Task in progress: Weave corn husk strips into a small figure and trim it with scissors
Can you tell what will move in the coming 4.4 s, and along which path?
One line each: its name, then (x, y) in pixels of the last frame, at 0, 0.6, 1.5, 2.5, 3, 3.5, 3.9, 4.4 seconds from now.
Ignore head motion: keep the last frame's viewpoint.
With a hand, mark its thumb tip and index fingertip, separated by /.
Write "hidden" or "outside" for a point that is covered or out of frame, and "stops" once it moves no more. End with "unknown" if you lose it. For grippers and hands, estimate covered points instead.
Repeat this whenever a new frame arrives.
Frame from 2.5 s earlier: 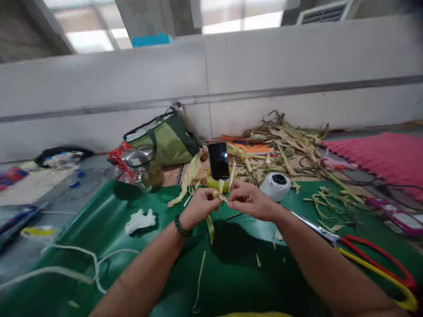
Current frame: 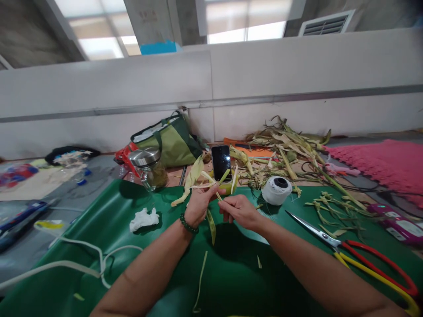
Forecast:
woven corn husk strips: (217, 188) (225, 197) (219, 175) (218, 197) (222, 200) (223, 203) (228, 205) (223, 191)
left hand: (222, 183)/(222, 190) (234, 197)/(231, 207) (210, 182)/(218, 176) (229, 202)/(220, 201) (230, 203)/(224, 207) (234, 209)/(225, 219) (238, 212)/(236, 209) (229, 190)/(232, 197)
right hand: (215, 204)/(223, 217) (226, 186)/(236, 204) (238, 174)/(234, 190) (227, 207)/(239, 214) (228, 207)/(242, 213) (224, 194)/(239, 208) (224, 196)/(232, 201) (224, 193)/(228, 196)

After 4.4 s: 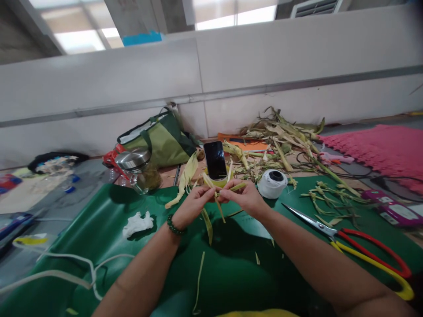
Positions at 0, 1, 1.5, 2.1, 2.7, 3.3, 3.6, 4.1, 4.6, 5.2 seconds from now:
woven corn husk strips: (217, 190) (215, 197) (216, 183) (213, 190) (211, 197) (212, 200) (219, 203) (218, 182) (212, 190) (217, 206)
left hand: (222, 189)/(226, 195) (225, 200)/(222, 207) (215, 192)/(215, 177) (216, 184)/(221, 189) (216, 193)/(214, 202) (218, 196)/(214, 207) (228, 209)/(224, 215) (192, 171)/(209, 173) (214, 183)/(220, 193) (225, 199)/(220, 215)
right hand: (218, 192)/(222, 195) (229, 181)/(236, 190) (227, 181)/(231, 183) (221, 197)/(225, 200) (216, 202)/(234, 215) (214, 204)/(231, 219) (216, 194)/(229, 211) (230, 173)/(231, 186) (227, 184)/(225, 200) (220, 210)/(228, 220)

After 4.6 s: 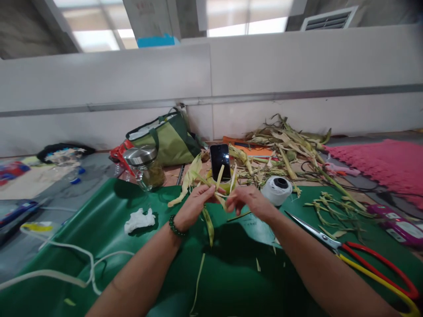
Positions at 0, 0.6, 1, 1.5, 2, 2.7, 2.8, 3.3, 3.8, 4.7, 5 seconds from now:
woven corn husk strips: (217, 191) (221, 208) (223, 212) (223, 214) (223, 213) (223, 210) (221, 208) (223, 207) (221, 203) (223, 207) (221, 196)
left hand: (220, 185)/(225, 195) (229, 201)/(223, 217) (229, 208)/(224, 220) (228, 215)/(216, 228) (228, 218)/(227, 217) (230, 199)/(228, 214) (226, 194)/(230, 211) (230, 200)/(222, 214) (226, 199)/(220, 211) (224, 209)/(222, 218) (218, 193)/(219, 207)
right hand: (233, 186)/(229, 202) (223, 211)/(230, 222) (225, 216)/(240, 227) (226, 218)/(242, 227) (225, 217)/(238, 229) (227, 212)/(243, 222) (227, 212)/(241, 224) (229, 206)/(242, 218) (226, 204)/(233, 211) (224, 202)/(223, 196) (233, 192)/(231, 195)

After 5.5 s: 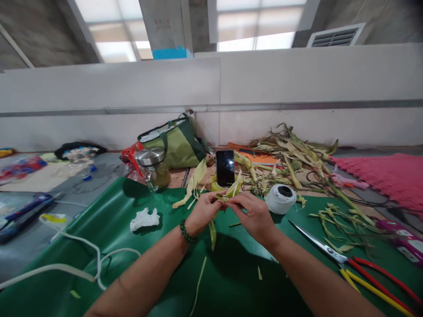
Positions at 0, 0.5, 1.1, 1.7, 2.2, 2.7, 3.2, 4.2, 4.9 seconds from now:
woven corn husk strips: (224, 199) (229, 199) (223, 200) (228, 206) (230, 201) (229, 202) (228, 200) (223, 200) (228, 208)
left hand: (229, 201)/(230, 203) (234, 198)/(237, 200) (230, 199)/(230, 198) (234, 204)/(233, 205) (233, 201)/(233, 199) (230, 203)/(232, 203) (236, 210)/(234, 205) (226, 201)/(222, 202) (234, 214)/(230, 216)
right hand: (229, 202)/(227, 204) (232, 201)/(229, 206) (224, 212)/(216, 212) (237, 206)/(229, 206) (230, 210)/(222, 211) (230, 201)/(232, 205) (229, 199)/(232, 209) (237, 203)/(229, 200) (228, 205)/(234, 210)

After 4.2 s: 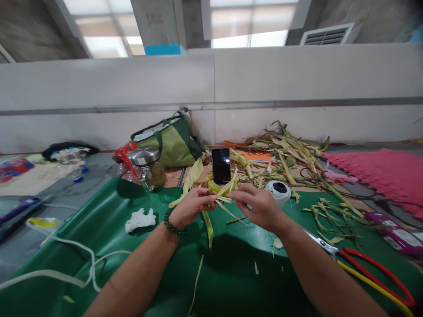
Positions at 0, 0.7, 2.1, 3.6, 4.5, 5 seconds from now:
woven corn husk strips: (219, 198) (225, 205) (223, 201) (229, 204) (226, 202) (219, 195)
left hand: (222, 199)/(218, 200) (231, 211)/(226, 214) (232, 206)/(226, 202) (236, 212)/(232, 215) (233, 208)/(229, 212) (225, 194)/(222, 193)
right hand: (233, 200)/(226, 198) (224, 202)/(230, 208) (223, 201)/(225, 204) (233, 186)/(230, 188) (231, 204)/(244, 214) (218, 202)/(224, 215)

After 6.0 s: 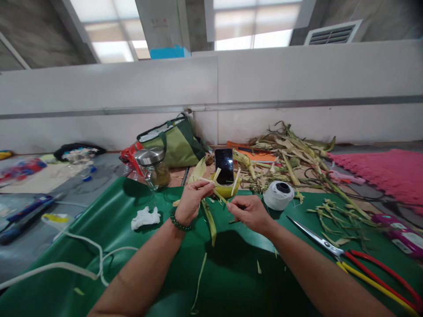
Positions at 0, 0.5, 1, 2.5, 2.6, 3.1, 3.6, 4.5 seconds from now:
woven corn husk strips: (214, 187) (227, 191) (230, 198) (228, 197) (228, 199) (233, 209) (232, 202) (232, 202)
left hand: (217, 183)/(213, 184) (227, 192)/(226, 186) (239, 205)/(236, 207) (229, 194)/(228, 181) (230, 199)/(228, 181) (232, 206)/(232, 186) (224, 202)/(232, 190) (231, 207)/(229, 179)
right hand: (226, 204)/(234, 218) (231, 188)/(231, 199) (227, 196)/(231, 200) (231, 203)/(227, 190) (231, 205)/(227, 193) (234, 215)/(235, 213) (233, 205)/(231, 204) (228, 207)/(233, 205)

